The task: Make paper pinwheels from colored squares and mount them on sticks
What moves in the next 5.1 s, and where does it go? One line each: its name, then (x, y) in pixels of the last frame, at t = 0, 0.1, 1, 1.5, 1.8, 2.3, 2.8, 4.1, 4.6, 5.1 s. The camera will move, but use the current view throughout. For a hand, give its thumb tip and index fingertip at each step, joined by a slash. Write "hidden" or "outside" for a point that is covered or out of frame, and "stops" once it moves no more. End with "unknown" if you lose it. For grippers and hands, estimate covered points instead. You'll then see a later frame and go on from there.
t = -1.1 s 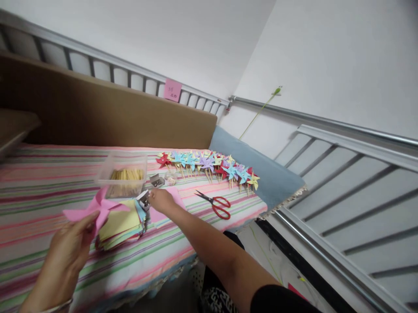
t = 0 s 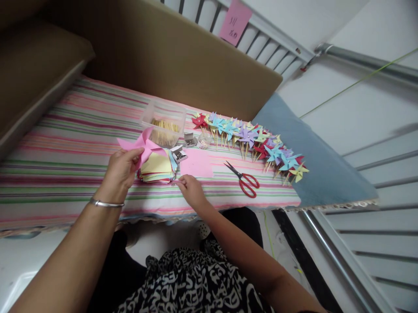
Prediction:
pink paper pinwheel: (142, 148) (142, 148) (141, 147) (142, 146) (143, 148) (148, 149) (162, 154) (164, 155) stops
small metal pin: (175, 182) (177, 185) (183, 157) (187, 160) (192, 164) (192, 162) (168, 156) hidden hidden hidden
left hand: (145, 150)/(136, 155) (145, 151)/(137, 154) (144, 150)/(135, 154) (145, 149)/(137, 153) (146, 151)/(138, 155) (152, 151)/(147, 152) (165, 153)/(162, 152) (170, 155)/(169, 154) (170, 156)/(167, 156) (172, 159)/(169, 157)
right hand: (179, 183)/(178, 182) (173, 186)/(175, 182) (186, 159)/(184, 162) (190, 162)/(187, 161) (197, 166)/(191, 165) (196, 163)/(192, 164) (170, 156)/(168, 157) stops

